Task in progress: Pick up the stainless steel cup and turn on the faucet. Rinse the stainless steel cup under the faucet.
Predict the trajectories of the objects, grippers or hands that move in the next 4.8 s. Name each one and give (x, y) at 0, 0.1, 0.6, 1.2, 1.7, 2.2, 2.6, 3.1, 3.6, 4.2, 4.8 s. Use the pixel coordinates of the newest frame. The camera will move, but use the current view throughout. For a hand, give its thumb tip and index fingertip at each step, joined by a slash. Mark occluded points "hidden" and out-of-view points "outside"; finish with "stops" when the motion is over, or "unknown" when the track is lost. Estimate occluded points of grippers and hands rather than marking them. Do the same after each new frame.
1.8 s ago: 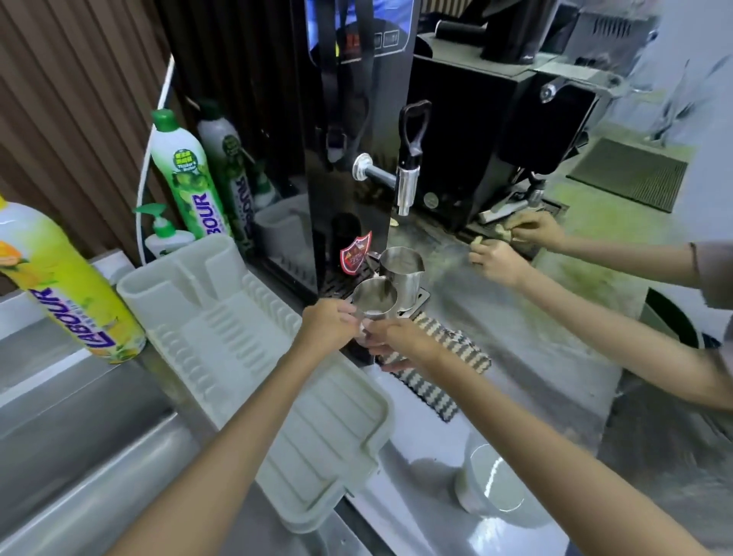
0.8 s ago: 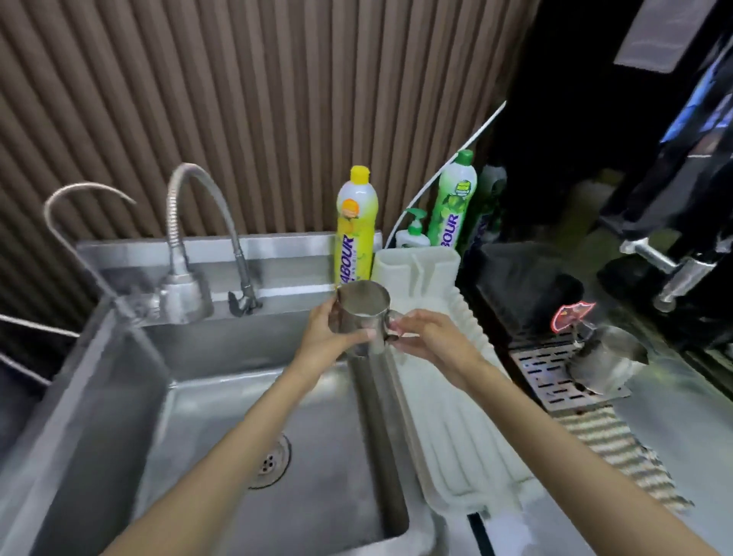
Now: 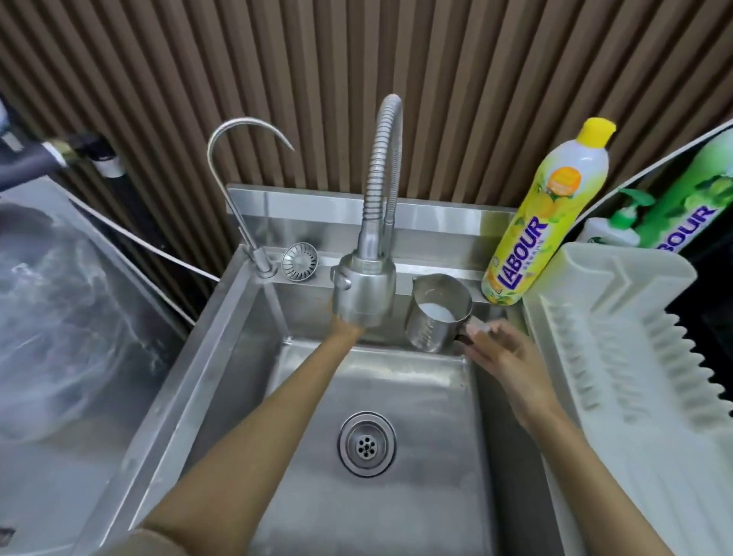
stainless steel cup with handle: (436, 313) (447, 308) (448, 312) (454, 318) (422, 322) (427, 329) (358, 358) (369, 360) (371, 359) (360, 361) (360, 355)
right hand: (467, 325)/(477, 339) (479, 321)/(484, 332) (482, 324)/(484, 336) (489, 332)/(489, 342) (464, 337)/(473, 350) (469, 341)/(482, 359) (399, 363)/(409, 377) (409, 367)/(420, 385) (409, 369)/(421, 390) (403, 369)/(409, 388) (402, 361)/(408, 384)

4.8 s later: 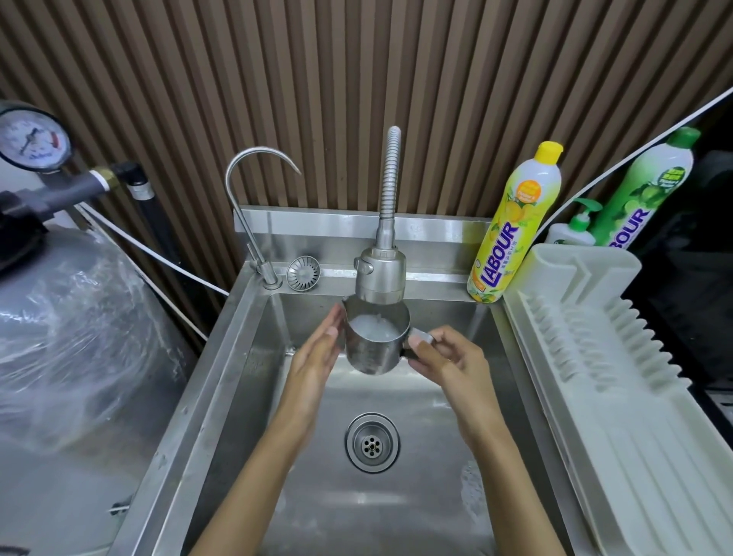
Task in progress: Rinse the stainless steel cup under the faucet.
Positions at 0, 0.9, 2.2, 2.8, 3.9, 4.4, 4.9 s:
stainless steel cup with handle: (376, 336) (373, 334) (379, 334) (384, 357) (382, 324) (376, 345) (373, 319)
left hand: (338, 328)/(342, 298) (376, 371)/(347, 307) (404, 358)/(374, 318) (410, 354)/(370, 328) (406, 348)/(364, 293) (411, 344)/(354, 300) (398, 343)/(356, 279)
right hand: (411, 338)/(418, 355) (407, 342)/(413, 357) (415, 331)/(422, 343) (414, 326)/(426, 342) (413, 326)/(425, 339) (411, 325)/(413, 338) (401, 327)/(413, 339)

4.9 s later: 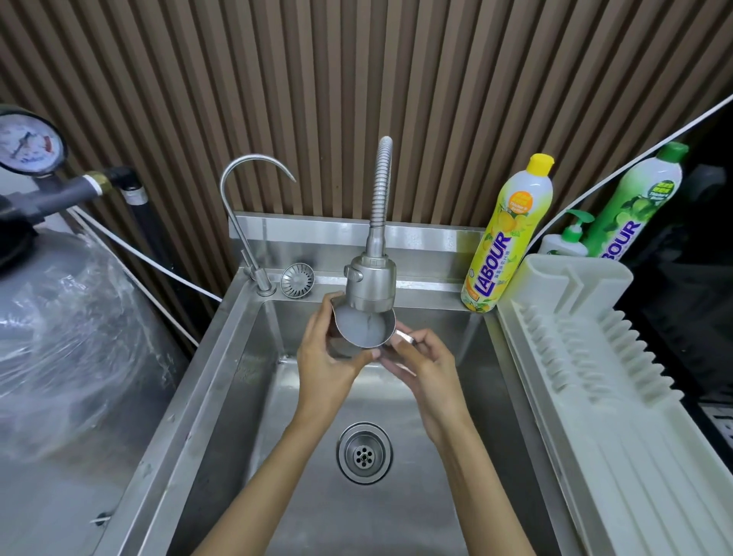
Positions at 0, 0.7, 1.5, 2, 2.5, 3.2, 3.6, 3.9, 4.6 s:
stainless steel cup with handle: (363, 328) (373, 332) (374, 333) (358, 349) (364, 323) (389, 351) (360, 321) (354, 347) (358, 322)
left hand: (388, 352)/(347, 287) (395, 355)/(364, 304) (397, 357)/(369, 310) (392, 347)/(329, 299) (392, 346)/(351, 286) (404, 358)/(385, 331) (388, 347)/(353, 284) (400, 349)/(336, 299) (384, 347)/(342, 280)
right hand: (392, 336)/(403, 349) (405, 332)/(415, 345) (406, 332)/(416, 345) (393, 333)/(394, 348) (392, 331)/(405, 344) (406, 324)/(422, 343) (388, 331)/(399, 345) (390, 332)/(393, 347) (385, 333)/(394, 349)

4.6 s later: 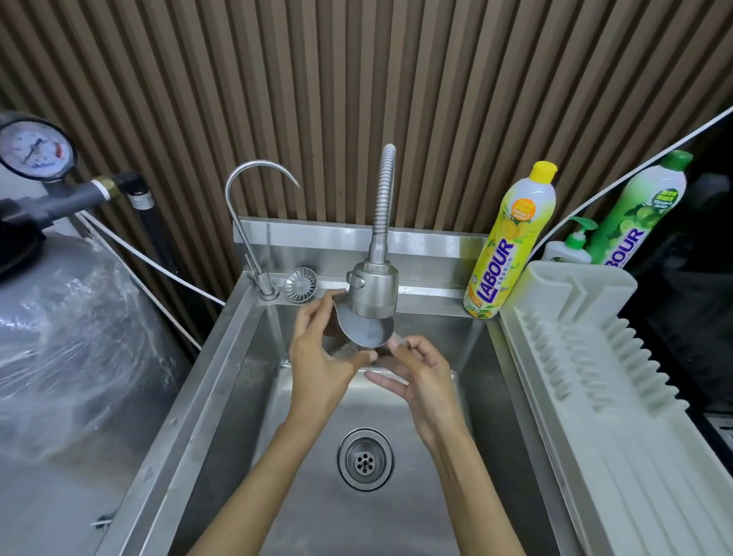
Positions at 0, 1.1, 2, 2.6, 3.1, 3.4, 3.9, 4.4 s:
stainless steel cup with handle: (360, 328) (353, 339) (350, 342) (377, 332) (360, 357) (369, 338) (387, 336) (395, 313)
left hand: (386, 353)/(344, 286) (387, 350)/(325, 293) (389, 348)/(325, 291) (397, 357)/(363, 303) (393, 351)/(352, 313) (398, 365)/(375, 347) (365, 375)/(358, 357) (378, 378)/(372, 338)
right hand: (387, 339)/(395, 355) (385, 337)/(387, 351) (384, 334)/(384, 347) (408, 330)/(416, 341) (394, 337)/(404, 352) (395, 327)/(401, 319) (395, 343)/(385, 333) (400, 334)/(398, 330)

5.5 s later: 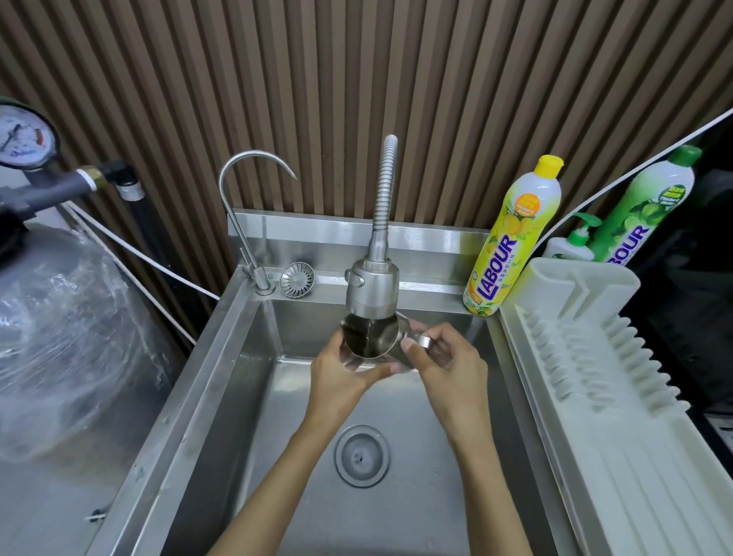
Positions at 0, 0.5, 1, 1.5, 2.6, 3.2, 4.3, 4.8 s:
stainless steel cup with handle: (373, 342) (360, 328) (371, 330) (367, 355) (386, 356) (356, 352) (389, 349) (351, 345)
left hand: (406, 372)/(375, 333) (382, 350)/(335, 278) (397, 358)/(368, 314) (398, 353)/(344, 303) (404, 349)/(382, 336) (397, 349)/(342, 311) (409, 350)/(380, 327) (393, 346)/(348, 299)
right hand: (403, 341)/(418, 353) (394, 332)/(398, 339) (406, 326)/(413, 333) (405, 329)/(412, 343) (411, 320)/(421, 326) (396, 335)/(395, 353) (417, 320)/(429, 337) (390, 334)/(388, 350)

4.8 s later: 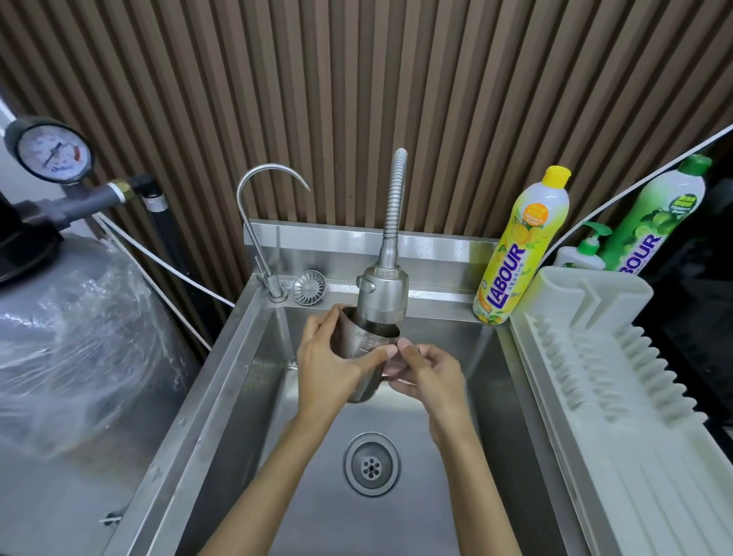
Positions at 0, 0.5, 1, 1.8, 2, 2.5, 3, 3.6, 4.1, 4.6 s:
stainless steel cup with handle: (362, 350) (376, 330) (387, 364) (382, 368) (401, 360) (365, 334) (384, 332) (386, 374) (367, 331) (397, 365)
left hand: (403, 351)/(359, 305) (405, 356)/(371, 301) (412, 345)/(387, 332) (409, 352)/(371, 330) (419, 358)/(395, 338) (399, 346)/(347, 290) (418, 350)/(380, 305) (401, 358)/(382, 346) (395, 356)/(362, 294) (410, 356)/(393, 338)
right hand: (400, 340)/(398, 355) (409, 335)/(417, 345) (419, 324)/(428, 347) (416, 335)/(421, 355) (420, 333)/(432, 351) (397, 340)/(397, 354) (422, 329)/(427, 334) (411, 341)/(421, 361) (393, 344)/(402, 357) (415, 329)/(429, 351)

